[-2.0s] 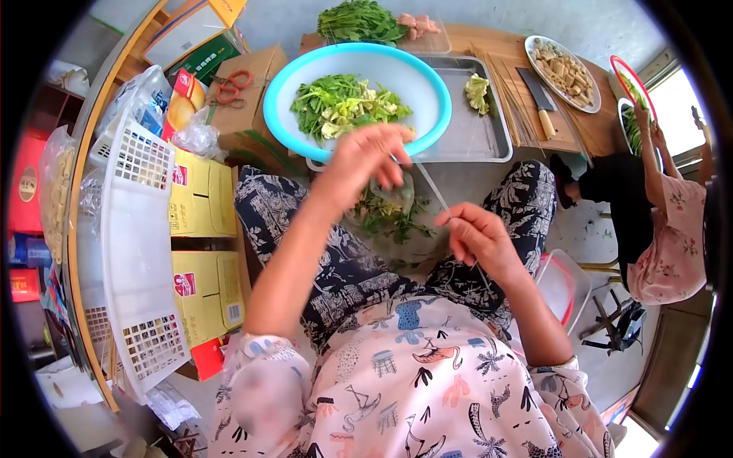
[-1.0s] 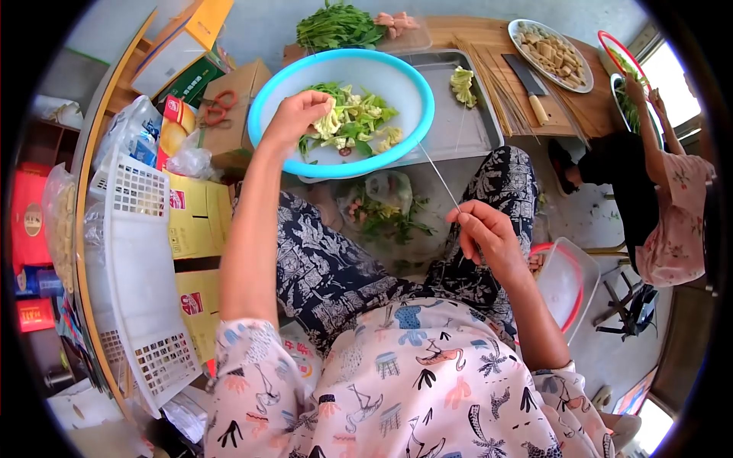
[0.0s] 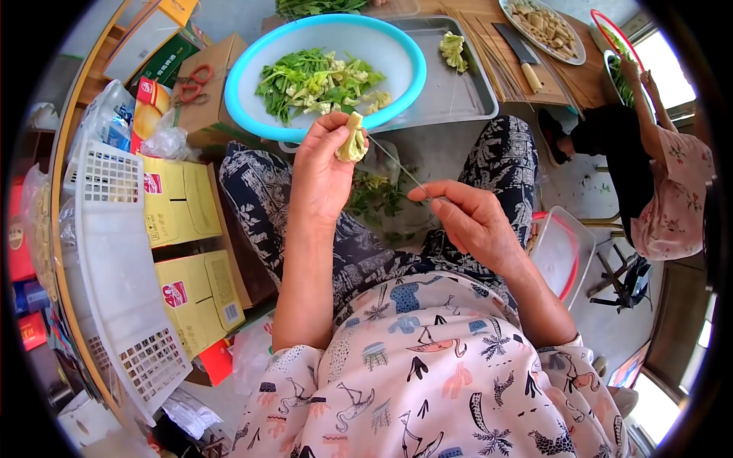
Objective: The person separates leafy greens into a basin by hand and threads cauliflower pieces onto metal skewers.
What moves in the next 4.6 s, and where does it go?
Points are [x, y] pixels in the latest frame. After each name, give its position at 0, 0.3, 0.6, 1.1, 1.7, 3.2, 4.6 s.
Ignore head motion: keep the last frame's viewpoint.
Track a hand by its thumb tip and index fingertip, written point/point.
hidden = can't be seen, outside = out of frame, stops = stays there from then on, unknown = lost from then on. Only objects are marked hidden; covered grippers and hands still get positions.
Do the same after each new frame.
thin metal skewer: [426, 192] [421, 192] [420, 195] [417, 199] [414, 189] [459, 173] [436, 182]
chunky cauliflower piece: [353, 139] [348, 141] [349, 143] [344, 152] [375, 166] [443, 154] [412, 157]
long-stemmed cauliflower piece: hidden hidden hidden hidden hidden [328, 78] [366, 112]
left hand: [341, 128]/[346, 118] [340, 131]/[344, 120] [339, 132]/[340, 122] [338, 142]/[334, 124] [373, 154]/[365, 130] [325, 87]/[325, 72] [358, 106]/[368, 98]
right hand: [438, 205]/[419, 201] [434, 205]/[413, 202] [432, 207]/[411, 204] [426, 207]/[406, 206] [420, 193]/[399, 193] [465, 180]/[447, 179] [442, 187]/[423, 185]

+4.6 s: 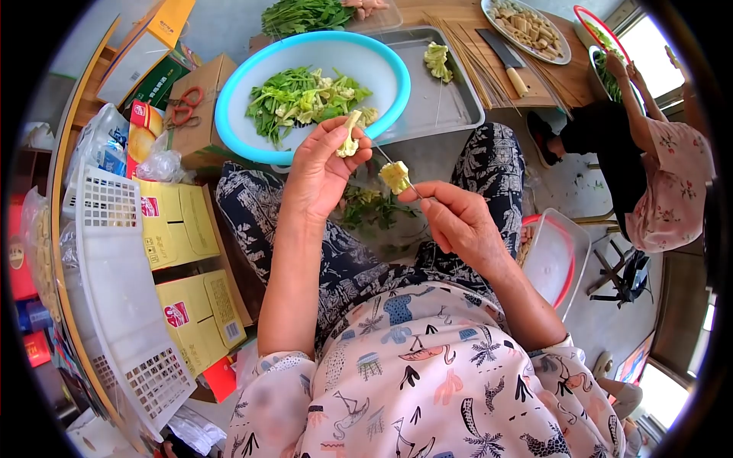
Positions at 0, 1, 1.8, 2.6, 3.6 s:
thin metal skewer: [420, 199] [427, 206] [443, 191] [470, 190] [423, 182]
chunky cauliflower piece: [395, 176] [399, 187] [417, 162] [458, 165] [406, 157]
long-stemmed cauliflower piece: [349, 134] [349, 144] [394, 151] [440, 155] [383, 150]
left hand: [342, 129]/[351, 120] [343, 139]/[343, 132] [348, 120]/[354, 112] [330, 121]/[334, 113] [307, 87]/[313, 77]
right hand: [426, 203]/[408, 203] [435, 209]/[413, 211] [445, 186]/[421, 189] [475, 191]/[455, 191] [427, 185]/[408, 186]

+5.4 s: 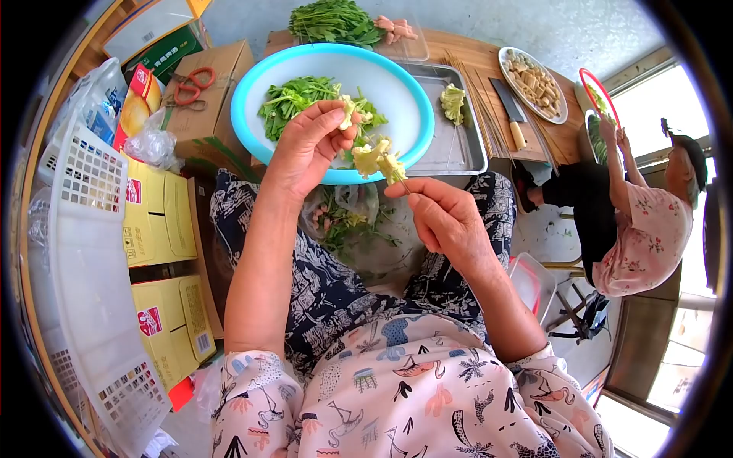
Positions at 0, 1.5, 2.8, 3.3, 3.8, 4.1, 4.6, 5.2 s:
thin metal skewer: hidden [449, 189] [462, 207] [425, 196] [424, 198] [422, 203] [418, 200] [473, 203]
chunky cauliflower piece: hidden [433, 165] [451, 182] [411, 173] [410, 175] [409, 179] [398, 177] [461, 180]
long-stemmed cauliflower piece: hidden [415, 157] [432, 173] [389, 165] [388, 166] [386, 171] [379, 172] [446, 172]
small cauliflower piece: [346, 112] [417, 141] [431, 156] [386, 148] [386, 150] [384, 153] [376, 156] [444, 157]
pale cauliflower floret: hidden hidden [388, 117] [364, 122] [365, 125] [365, 128] [373, 141] [440, 145]
left hand: [338, 110]/[345, 107] [357, 110]/[366, 109] [381, 115]/[390, 108] [356, 115]/[368, 111] unknown

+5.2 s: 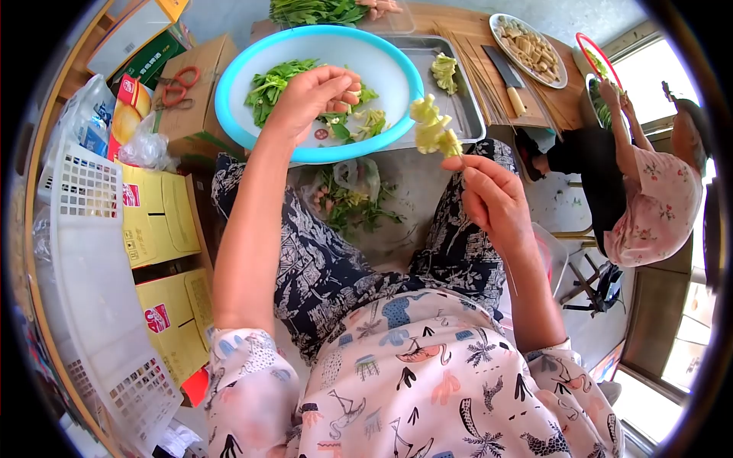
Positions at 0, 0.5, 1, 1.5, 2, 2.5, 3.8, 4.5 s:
thin metal skewer: [464, 168] [491, 183] [490, 185] [445, 178] [413, 159] [403, 149] [388, 144] [382, 145]
chunky cauliflower piece: [449, 144] [480, 162] [481, 163] [430, 156] [394, 136] [385, 127] [368, 122] [361, 124]
long-stemmed cauliflower piece: [432, 137] [465, 152] [465, 154] [410, 147] [373, 129] [362, 121] [346, 116] [337, 118]
small cauliflower piece: [428, 123] [463, 138] [464, 140] [406, 133] [365, 114] [355, 106] [338, 100] [329, 102]
pale cauliflower floret: [423, 110] [460, 126] [460, 128] [398, 121] [358, 103] [349, 95] [331, 89] [322, 91]
small white cauliflower floret: hidden hidden [388, 86] [342, 71] [331, 79] [334, 72] [326, 73] [317, 74]
left hand: [347, 79]/[357, 81] [380, 106]/[378, 109] [382, 76]/[382, 77] [328, 59]/[336, 63] [314, 64]/[326, 67] [323, 69]/[334, 61] [313, 69]/[317, 63] [308, 71]/[306, 57]
right hand: [470, 169]/[447, 168] [496, 186]/[477, 181] [495, 190]/[476, 185] [452, 181]/[430, 179] [418, 159]/[397, 159] [409, 152]/[387, 154] [394, 147]/[374, 150] [389, 150]/[369, 153]

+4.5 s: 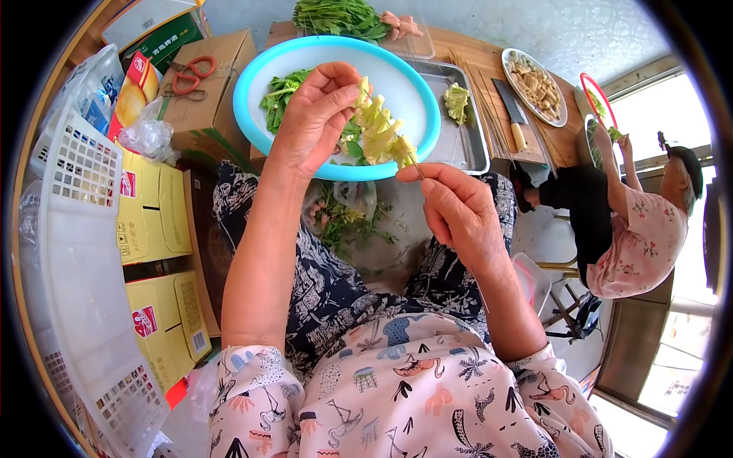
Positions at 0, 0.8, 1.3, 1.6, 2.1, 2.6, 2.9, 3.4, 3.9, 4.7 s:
thin metal skewer: [420, 176] [415, 180] [423, 171] [402, 167] [393, 166] [397, 170] [386, 176] [389, 172] [472, 200] [491, 223]
chunky cauliflower piece: [403, 152] [398, 157] [400, 145] [384, 143] [377, 144] [377, 139] [365, 149] [371, 144] [467, 182] [488, 207]
long-stemmed cauliflower piece: [380, 142] [375, 147] [381, 136] [370, 130] [369, 127] [370, 126] [359, 131] [368, 130] [455, 172] [479, 196]
small cauliflower piece: [374, 125] [369, 130] [379, 120] [366, 116] [363, 115] [367, 114] [352, 117] [361, 117] [454, 157] [477, 184]
pale cauliflower floret: [369, 112] [364, 118] [377, 107] [364, 104] [361, 104] [364, 104] [347, 105] [357, 106] [451, 145] [475, 173]
small white cauliflower floret: [362, 93] [362, 103] [377, 93] [364, 93] [359, 93] [362, 94] [343, 91] [353, 96] [447, 138] [472, 167]
left hand: [354, 88]/[353, 72] [353, 102]/[360, 72] [366, 89]/[392, 79] [340, 84]/[370, 90] [342, 87]/[361, 96] [345, 87]/[361, 95] [323, 84]/[340, 91] [334, 88]/[348, 96] [340, 71]/[346, 75] [357, 113]/[352, 109]
right hand: [428, 183]/[405, 182] [425, 184]/[399, 181] [432, 170]/[404, 170] [406, 167]/[385, 167] [395, 165]/[376, 169] [394, 152]/[376, 166] [390, 164]/[374, 179] [390, 155]/[374, 167] [477, 198]/[460, 204] [494, 224]/[480, 230]

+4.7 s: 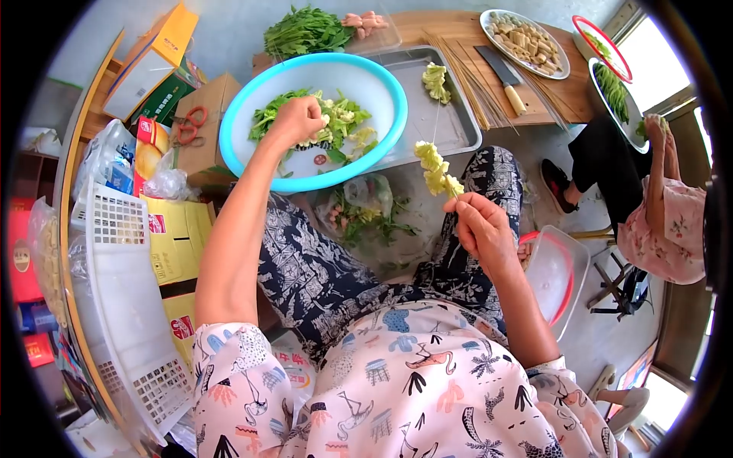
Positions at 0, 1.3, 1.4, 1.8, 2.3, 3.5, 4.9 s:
thin metal skewer: [458, 202] [363, 186] [362, 186] [358, 186] [358, 188] [354, 187] [463, 203]
chunky cauliflower piece: [451, 185] [351, 171] [350, 171] [346, 172] [345, 173] [340, 174] [453, 185]
long-stemmed cauliflower piece: [438, 176] [332, 165] [332, 166] [328, 167] [328, 169] [322, 171] [437, 173]
small cauliflower piece: [433, 164] [323, 152] [322, 152] [319, 152] [318, 154] [314, 157] [433, 157]
pale cauliflower floret: [427, 153] [315, 142] [314, 142] [310, 143] [309, 145] [307, 147] [427, 147]
small white cauliflower floret: [423, 148] [307, 138] [307, 138] [302, 139] [301, 141] [299, 143] [422, 141]
slender cauliflower sprig: hidden [290, 120] [290, 120] [290, 121] [288, 122] [299, 123] [413, 133]
left hand: [323, 124]/[317, 123] [282, 116]/[293, 110] [282, 116]/[293, 111] [282, 117]/[297, 113] [280, 118]/[294, 114] [290, 125]/[299, 122] [342, 156]/[347, 153]
right hand: [461, 203]/[447, 212] [366, 189]/[357, 200] [366, 189]/[357, 200] [362, 189]/[353, 200] [360, 189]/[352, 201] [358, 187]/[347, 201] [468, 204]/[451, 209]

